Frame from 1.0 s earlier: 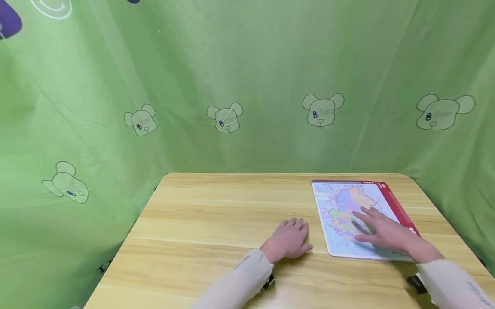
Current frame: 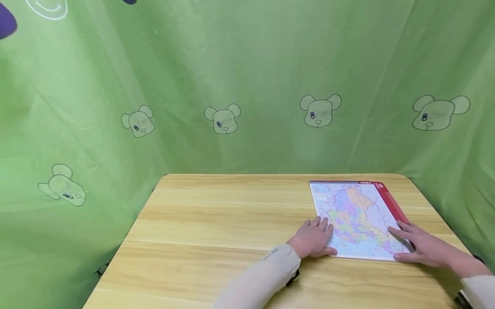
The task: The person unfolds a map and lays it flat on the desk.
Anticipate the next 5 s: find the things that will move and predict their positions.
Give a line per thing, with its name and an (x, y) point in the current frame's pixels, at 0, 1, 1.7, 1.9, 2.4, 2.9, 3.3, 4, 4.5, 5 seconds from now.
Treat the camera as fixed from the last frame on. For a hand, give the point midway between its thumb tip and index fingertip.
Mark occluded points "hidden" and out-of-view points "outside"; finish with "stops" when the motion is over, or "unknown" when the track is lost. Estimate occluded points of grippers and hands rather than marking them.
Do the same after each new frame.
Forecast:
red-bordered map of China: (362, 219) (361, 217) (355, 218) (353, 218) (349, 218) (343, 217) (336, 216) (330, 215) stops
left hand: (346, 237) (347, 242) (341, 244) (341, 244) (336, 243) unknown
right hand: (398, 239) (397, 243) (391, 244) (390, 244) (386, 244) (380, 243) (372, 242) (365, 240) (365, 241) (361, 239)

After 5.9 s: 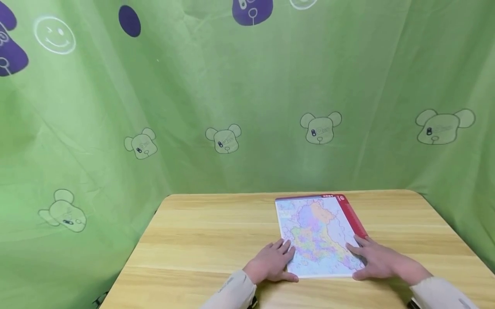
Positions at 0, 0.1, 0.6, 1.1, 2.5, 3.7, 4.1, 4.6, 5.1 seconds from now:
red-bordered map of China: (322, 233) (322, 234) (318, 233) (314, 234) (297, 234) (289, 235) stops
right hand: (359, 259) (359, 259) (355, 258) (352, 258) (334, 258) (324, 263) (325, 263) stops

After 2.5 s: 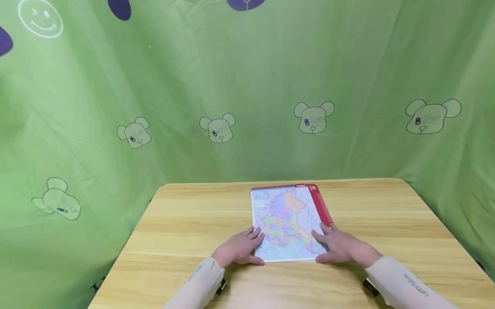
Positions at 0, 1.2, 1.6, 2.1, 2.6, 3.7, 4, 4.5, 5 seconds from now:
red-bordered map of China: (289, 221) (282, 223) (281, 223) (281, 224) (279, 224) (277, 226) stops
left hand: (276, 246) (265, 246) (265, 248) (267, 251) (268, 253) (274, 257) (275, 258) stops
right hand: (324, 244) (315, 249) (315, 248) (316, 246) (316, 244) (314, 237) (313, 235) (313, 232) (318, 230)

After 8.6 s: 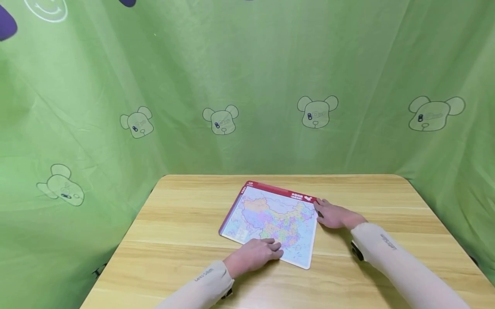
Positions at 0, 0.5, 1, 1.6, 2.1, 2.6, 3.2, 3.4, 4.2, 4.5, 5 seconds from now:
left hand: (289, 253) (291, 254) (274, 241) (251, 230) (248, 229) (248, 229) (248, 230) (248, 231) (248, 236) (249, 238) (251, 241)
right hand: (325, 209) (325, 208) (327, 215) (320, 241) (316, 251) stops

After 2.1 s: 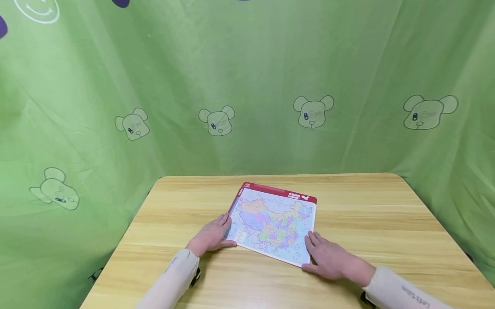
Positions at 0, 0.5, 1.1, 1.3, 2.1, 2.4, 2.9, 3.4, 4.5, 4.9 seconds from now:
left hand: (246, 230) (246, 230) (246, 231) (246, 231) (246, 236) (247, 238) (249, 242) (250, 245) (258, 250) (263, 254)

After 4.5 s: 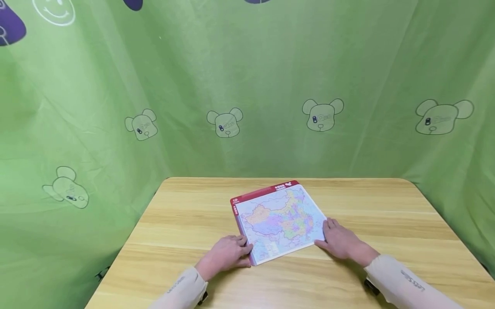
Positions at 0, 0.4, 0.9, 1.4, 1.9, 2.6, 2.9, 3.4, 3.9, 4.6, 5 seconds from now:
left hand: (265, 253) (270, 257) (275, 262) (270, 252) (253, 228) (250, 223) (251, 224) (252, 222) (253, 222) (254, 225) (254, 226)
right hand: (331, 231) (333, 226) (335, 222) (334, 224) (323, 243) (317, 247) stops

